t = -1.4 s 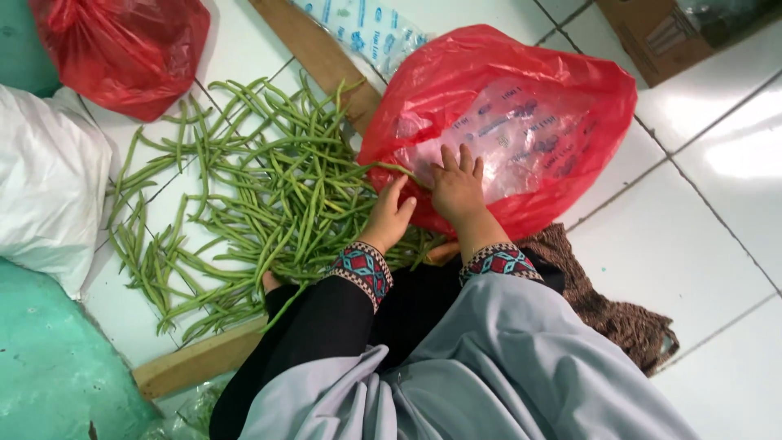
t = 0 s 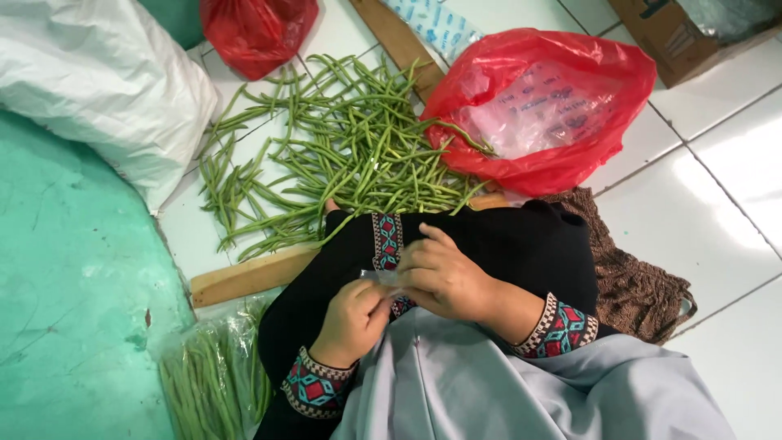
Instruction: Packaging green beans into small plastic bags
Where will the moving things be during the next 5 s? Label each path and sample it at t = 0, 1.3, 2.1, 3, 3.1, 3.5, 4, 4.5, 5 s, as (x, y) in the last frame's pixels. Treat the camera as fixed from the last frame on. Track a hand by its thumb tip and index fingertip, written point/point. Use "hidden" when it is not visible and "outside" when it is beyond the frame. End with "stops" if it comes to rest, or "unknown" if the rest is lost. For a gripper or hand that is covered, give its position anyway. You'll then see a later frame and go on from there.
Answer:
small clear plastic bag: (386, 281) (431, 260) (383, 246) (343, 252) (311, 252) (275, 274) (302, 253) (319, 236) (336, 229)
long green bean: (346, 224) (346, 224) (346, 224) (346, 224) (346, 224) (346, 225) (420, 220) (440, 244) (453, 232)
left hand: (389, 295)/(393, 292) (349, 263)/(346, 272) (345, 260)/(349, 240) (351, 260)/(359, 246) (315, 262)/(320, 244) (278, 279)/(279, 260) (304, 256)/(312, 244) (326, 233)/(330, 234) (353, 235)/(341, 226)
right hand: (399, 286)/(399, 284) (500, 203)/(505, 201) (453, 220)/(455, 222) (401, 262)/(404, 261) (397, 251)/(399, 246) (361, 216)/(360, 205) (467, 213)/(468, 203) (503, 235)/(508, 228) (511, 227)/(517, 217)

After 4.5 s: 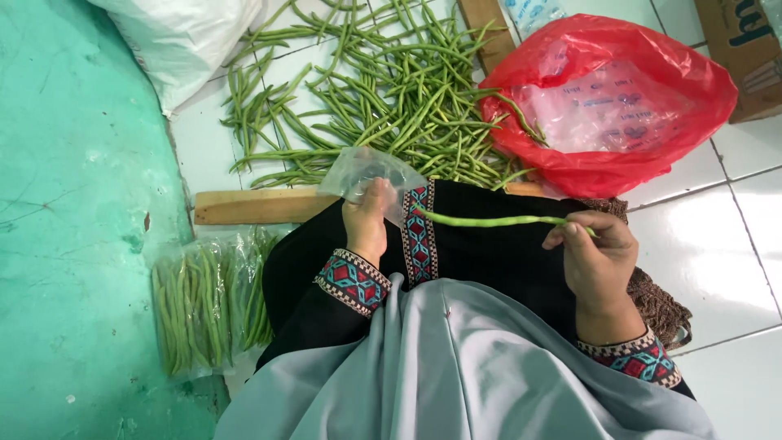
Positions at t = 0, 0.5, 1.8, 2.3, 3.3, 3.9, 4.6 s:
small clear plastic bag: (370, 183) (387, 181) (431, 225) (431, 223) (442, 227) (407, 213) (325, 135)
long green bean: (501, 221) (512, 212) (451, 217) (452, 213) (461, 213) (415, 197) (319, 119)
left hand: (378, 182)/(381, 184) (403, 191)/(393, 179) (467, 254)/(446, 216) (458, 250)/(439, 216) (430, 226)/(436, 208) (392, 207)/(398, 186) (299, 142)/(297, 125)
right hand: (569, 227)/(576, 222) (573, 222)/(580, 213) (474, 247)/(485, 246) (481, 241)/(486, 242) (482, 252)/(474, 247) (469, 245)/(459, 244) (442, 166)/(439, 158)

